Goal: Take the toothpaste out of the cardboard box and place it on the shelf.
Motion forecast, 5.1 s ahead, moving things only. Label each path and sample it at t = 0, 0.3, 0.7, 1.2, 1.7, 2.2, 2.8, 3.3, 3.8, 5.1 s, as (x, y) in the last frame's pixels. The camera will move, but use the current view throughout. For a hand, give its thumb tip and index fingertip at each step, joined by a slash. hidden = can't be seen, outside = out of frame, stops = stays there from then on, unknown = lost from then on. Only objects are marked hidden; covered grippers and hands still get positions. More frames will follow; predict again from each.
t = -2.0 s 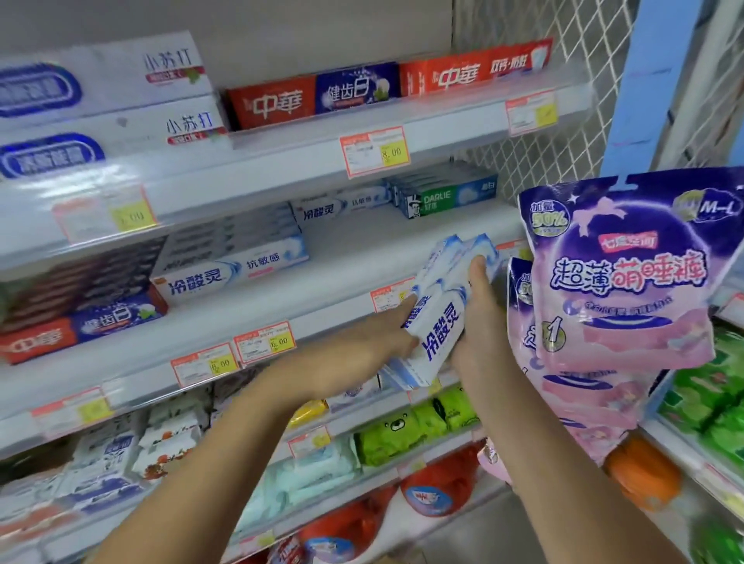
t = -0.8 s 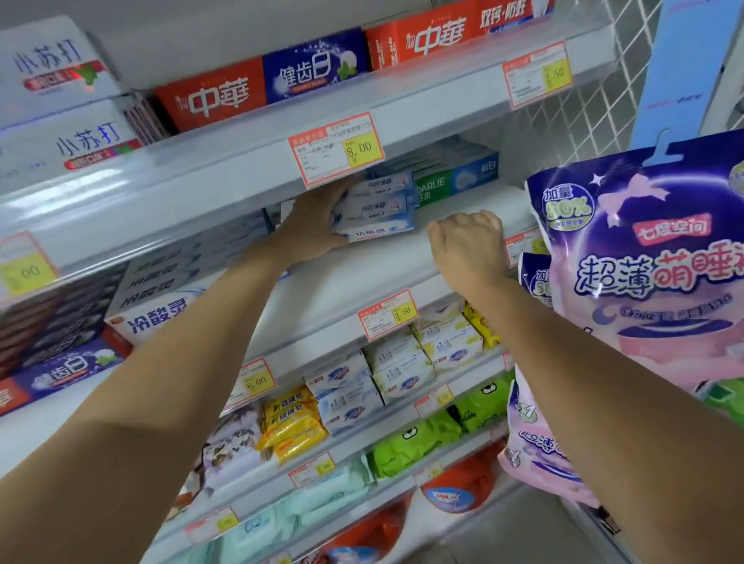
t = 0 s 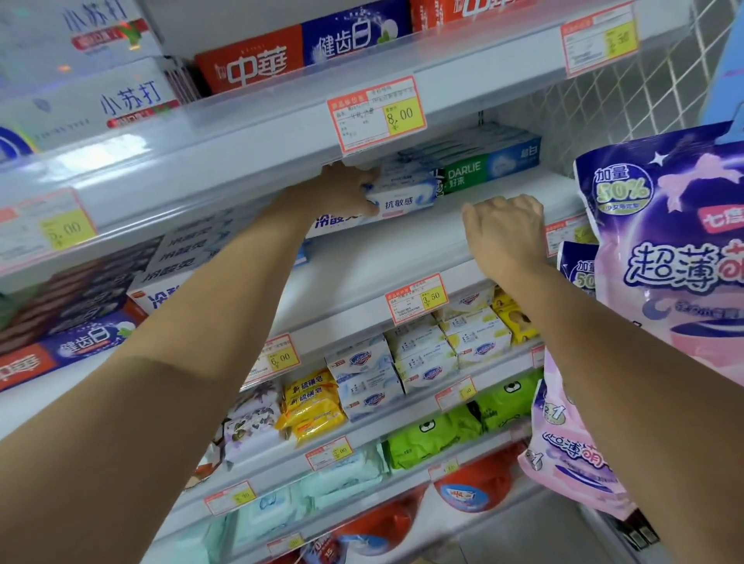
left hand: (377, 203)/(377, 160) (373, 207)/(372, 172) (373, 210)/(368, 168) (441, 196)/(434, 158) (455, 170)/(441, 160) (411, 203)/(412, 184) (337, 512)/(324, 543) outside outside outside
right hand: (475, 201)/(488, 227) (477, 203)/(488, 228) (477, 201)/(485, 226) (479, 200)/(484, 223) (476, 201)/(481, 222) (477, 205)/(487, 229) (384, 503)/(417, 524) outside outside outside

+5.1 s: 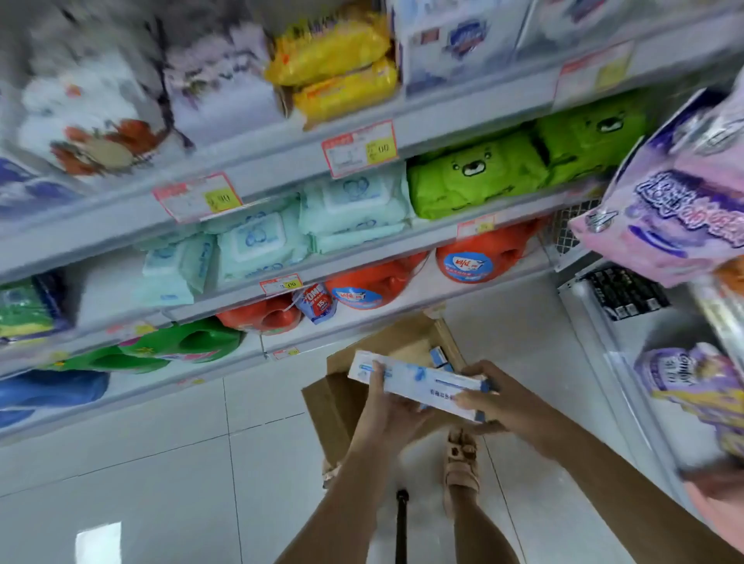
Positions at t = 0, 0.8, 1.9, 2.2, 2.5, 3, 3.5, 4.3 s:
bunch of white and blue toothpaste boxes: (418, 385) (524, 301) (612, 164) hidden hidden hidden hidden hidden
left hand: (385, 349)/(422, 366) (467, 248)/(487, 257) (625, 49)/(625, 84) unknown
right hand: (446, 400)/(454, 381) (585, 381)/(554, 314) (607, 284)/(615, 61) unknown

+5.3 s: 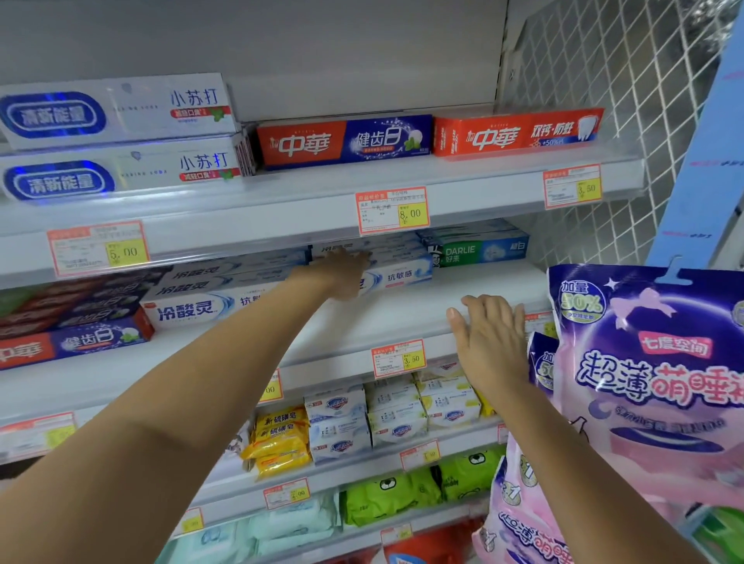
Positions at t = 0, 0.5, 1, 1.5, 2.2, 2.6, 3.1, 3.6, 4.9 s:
left hand: (352, 280)/(366, 246) (361, 288)/(375, 250) outside outside outside outside outside outside outside
right hand: (455, 310)/(466, 302) (452, 310)/(464, 299) outside outside outside outside outside outside outside

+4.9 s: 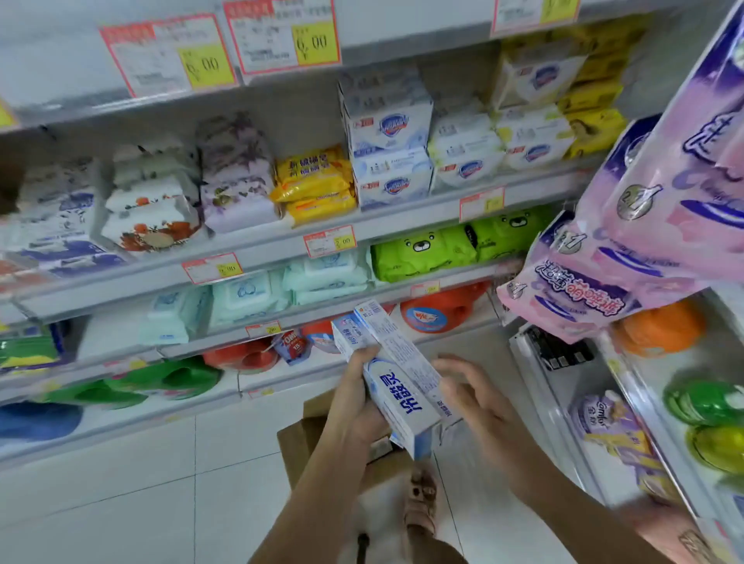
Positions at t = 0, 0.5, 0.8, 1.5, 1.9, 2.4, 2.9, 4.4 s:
bunch of white and blue toothpaste boxes: (393, 378) (404, 348) (389, 331) (430, 294) (438, 316) (430, 309) (476, 270) outside
left hand: (387, 348)/(402, 340) (404, 351)/(416, 285) (320, 275)/(375, 253) (335, 222)/(393, 258) (445, 274)/(446, 255) (399, 247)/(403, 266) (467, 184)/(455, 241) outside
right hand: (430, 381)/(426, 367) (418, 377)/(406, 336) (447, 370)/(417, 310) (493, 256)/(468, 234) (454, 283)/(436, 287) (474, 256)/(447, 257) (516, 184)/(491, 176) outside

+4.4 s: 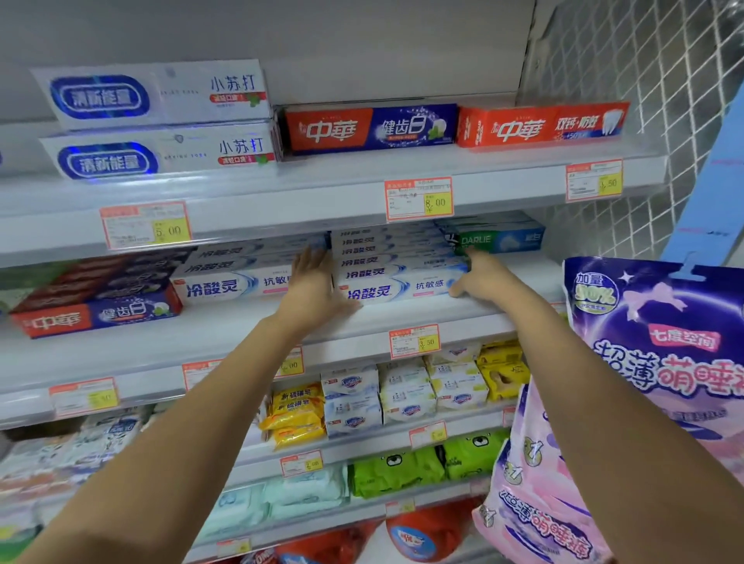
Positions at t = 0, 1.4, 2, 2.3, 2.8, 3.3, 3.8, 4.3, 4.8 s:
left hand: (359, 299)/(336, 244) (372, 301)/(353, 273) (357, 315)/(340, 284) (326, 504)/(308, 532) outside unknown
right hand: (450, 292)/(463, 257) (461, 293)/(445, 262) (457, 278)/(461, 268) (382, 469)/(406, 495) outside unknown

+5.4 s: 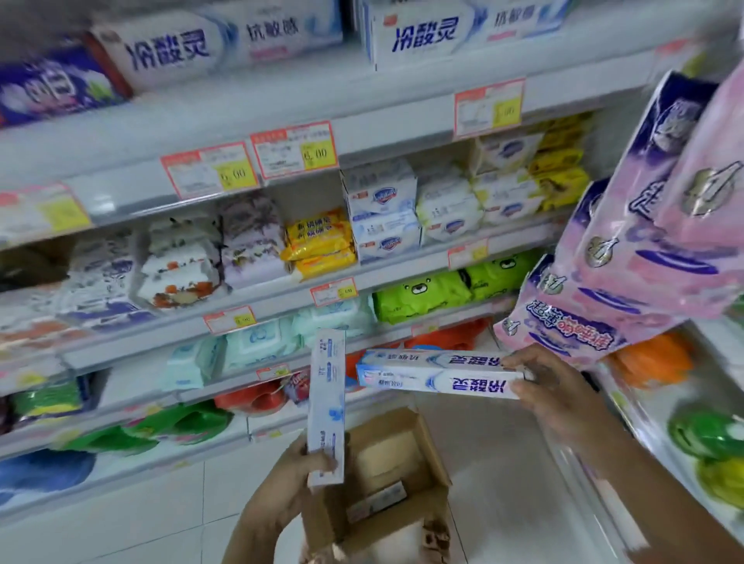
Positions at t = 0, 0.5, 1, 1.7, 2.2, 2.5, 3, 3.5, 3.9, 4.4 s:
white and blue toothpaste box: (328, 407) (385, 339) (395, 373) (379, 356) (429, 323) (483, 268) outside (502, 2) outside outside
white and blue toothpaste box: (442, 374) (417, 352) (426, 351) (476, 349) (468, 339) (529, 278) (600, 11) (508, 34) (520, 9) outside
left hand: (340, 479)/(348, 435) (374, 346)/(396, 345) (398, 351)/(415, 347) (380, 342)/(384, 362) (436, 314)/(438, 328) (559, 284)/(525, 248) (583, 55)/outside (487, 44)/outside (486, 13)/outside outside
right hand: (503, 389)/(506, 379) (490, 396)/(510, 380) (483, 419)/(434, 363) (481, 386)/(451, 345) (469, 355)/(457, 326) (542, 282)/(516, 274) (604, 30)/(560, 42) (552, 62)/outside (558, 34)/outside outside/(567, 9)

